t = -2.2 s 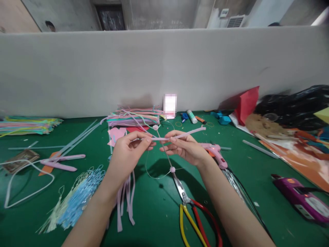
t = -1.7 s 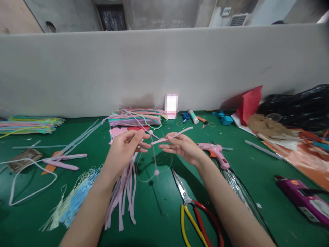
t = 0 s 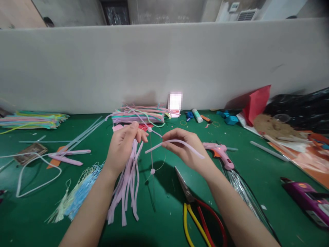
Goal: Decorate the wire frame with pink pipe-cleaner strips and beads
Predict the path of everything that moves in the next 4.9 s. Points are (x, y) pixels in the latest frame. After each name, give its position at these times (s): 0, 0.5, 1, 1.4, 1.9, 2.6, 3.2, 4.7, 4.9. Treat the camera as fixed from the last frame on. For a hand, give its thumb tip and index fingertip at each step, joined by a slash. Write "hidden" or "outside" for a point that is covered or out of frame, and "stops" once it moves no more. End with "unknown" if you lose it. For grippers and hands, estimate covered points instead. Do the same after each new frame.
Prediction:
pink pipe-cleaner strip: (176, 141) (166, 145) (171, 141) (168, 144) (166, 146) (166, 147) (169, 146) (181, 148) (182, 148)
wire frame with two pink beads: (151, 151) (154, 153) (163, 149) (161, 151) (156, 152) (158, 159) (157, 158) (149, 154) (150, 154)
left hand: (140, 123)/(140, 143) (139, 123)/(143, 147) (151, 133)/(157, 133) (163, 152)/(162, 151) (155, 150)/(155, 152) (152, 149)/(153, 154) (157, 153)/(155, 156) (150, 150)/(150, 151) (151, 151)/(152, 152)
right hand: (163, 144)/(163, 140) (152, 148)/(155, 144) (159, 143)/(163, 148) (154, 145)/(160, 149) (154, 151)/(157, 152) (157, 152)/(157, 153) (159, 151)/(160, 153) (154, 149)/(153, 147) (151, 154)/(152, 148)

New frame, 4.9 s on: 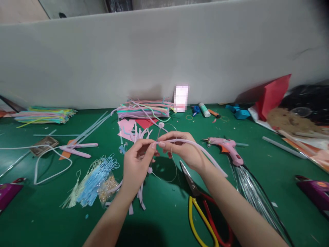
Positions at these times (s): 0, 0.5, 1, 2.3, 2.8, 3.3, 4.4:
pink pipe-cleaner strip: (189, 141) (193, 141) (195, 141) (196, 139) (202, 132) (207, 138) (198, 147)
wire frame with two pink beads: (156, 147) (159, 153) (160, 158) (160, 157) (158, 149) (155, 149) (149, 151)
left hand: (157, 144)/(158, 145) (159, 145)/(159, 148) (162, 148)/(163, 152) (160, 144)/(151, 142) (163, 148)/(160, 146) (161, 145)/(159, 144) (154, 145)/(149, 149)

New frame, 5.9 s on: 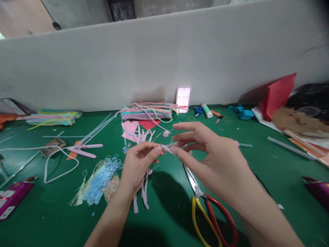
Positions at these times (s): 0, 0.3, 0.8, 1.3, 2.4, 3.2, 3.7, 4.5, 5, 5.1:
pink pipe-cleaner strip: (184, 154) (183, 149) (182, 138) (175, 136) (155, 126) (149, 134) (166, 131) (163, 128) (170, 133) (168, 142)
wire frame with two pink beads: (157, 152) (153, 150) (152, 149) (157, 152) (150, 149) (153, 149) (161, 152) (161, 151) (158, 151) (158, 151)
left hand: (163, 148)/(162, 149) (158, 143)/(156, 145) (156, 143)/(155, 144) (161, 146)/(161, 148) (151, 143)/(151, 142) (158, 142)/(154, 143) (164, 147)/(164, 150) (165, 145)/(164, 145) (165, 146)/(161, 147) (163, 145)/(159, 148)
right hand: (175, 149)/(173, 131) (185, 148)/(183, 150) (182, 135)/(177, 132) (179, 139)/(177, 138) (158, 155)/(148, 154) (183, 158)/(169, 144) (168, 150)/(160, 148) (169, 154)/(161, 143) (173, 136)/(169, 134) (170, 143)/(164, 148)

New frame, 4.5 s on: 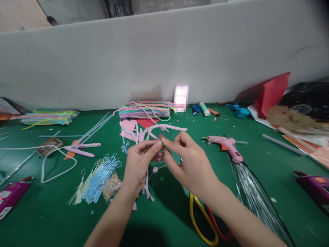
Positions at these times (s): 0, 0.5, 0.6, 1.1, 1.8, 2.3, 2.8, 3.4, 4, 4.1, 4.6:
pink pipe-cleaner strip: (161, 126) (168, 131) (166, 140) (172, 156) (183, 147) (186, 137) (180, 135) (180, 127) (187, 134) (188, 135) (193, 139)
wire frame with two pink beads: (159, 148) (156, 149) (156, 148) (147, 147) (152, 151) (153, 154) (153, 154) (157, 156) (161, 158) (161, 158) (165, 164)
left hand: (163, 143)/(162, 143) (163, 143)/(159, 145) (161, 143)/(157, 145) (150, 139)/(148, 145) (156, 144)/(154, 146) (159, 145)/(155, 150) (159, 144)/(155, 149) (163, 146)/(159, 152) (166, 149)/(161, 155) (166, 149)/(162, 155) (170, 155)/(169, 162)
right hand: (167, 151)/(159, 141) (170, 133)/(166, 132) (167, 140)/(162, 145) (180, 154)/(173, 160) (185, 146)/(184, 150) (186, 137)/(187, 140) (195, 123)/(188, 119) (186, 138)/(180, 131) (178, 151)/(181, 137) (176, 151)/(178, 141) (181, 152)/(182, 154)

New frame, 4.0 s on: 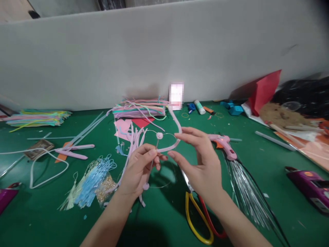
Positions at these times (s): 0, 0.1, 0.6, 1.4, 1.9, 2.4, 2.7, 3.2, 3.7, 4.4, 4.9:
pink pipe-cleaner strip: (180, 134) (181, 136) (186, 139) (194, 144) (194, 146) (183, 135) (199, 148) (199, 144) (200, 144) (204, 143) (201, 147)
wire frame with two pink beads: (154, 159) (154, 160) (158, 166) (158, 166) (157, 168) (153, 159) (165, 167) (167, 167) (167, 170) (168, 165) (168, 165)
left hand: (159, 150)/(154, 157) (159, 150)/(155, 156) (164, 157)/(162, 163) (163, 157)/(160, 163) (163, 158)/(160, 164) (156, 148)/(155, 153) (168, 157)/(166, 161) (169, 156)/(171, 167) (171, 159)/(169, 169) (172, 158)/(172, 163) (171, 158)/(171, 165)
right hand: (172, 152)/(175, 137) (169, 152)/(171, 142) (175, 153)/(175, 155) (200, 140)/(202, 142) (212, 136)/(213, 138) (230, 133)/(227, 126) (174, 156)/(170, 153) (174, 156)/(172, 161) (173, 159)/(173, 164) (176, 151)/(175, 158) (171, 161)/(172, 160)

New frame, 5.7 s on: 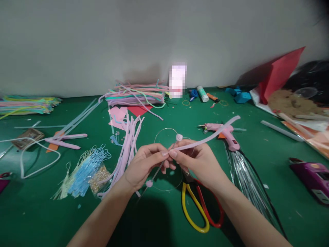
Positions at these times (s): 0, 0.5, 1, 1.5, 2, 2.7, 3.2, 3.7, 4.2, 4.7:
pink pipe-cleaner strip: (207, 140) (207, 138) (207, 137) (210, 140) (205, 133) (199, 135) (198, 140) (197, 137) (198, 136) (197, 139)
wire frame with two pink beads: (165, 160) (166, 160) (167, 160) (166, 161) (169, 156) (160, 148) stops
left hand: (172, 152)/(169, 160) (173, 153)/(170, 161) (174, 154)/(171, 160) (173, 153)/(173, 162) (169, 152)/(169, 150) (164, 143)/(164, 147) (157, 140)/(159, 146) (158, 139)/(159, 140) (159, 144)/(165, 140) (158, 145)/(163, 140)
right hand: (168, 154)/(169, 155) (167, 155)/(171, 157) (166, 156)/(170, 158) (176, 149)/(174, 152) (174, 141)/(176, 148) (184, 136)/(183, 138) (181, 140)/(180, 145) (182, 137)/(179, 141) (183, 135)/(180, 141) (172, 142)/(171, 141)

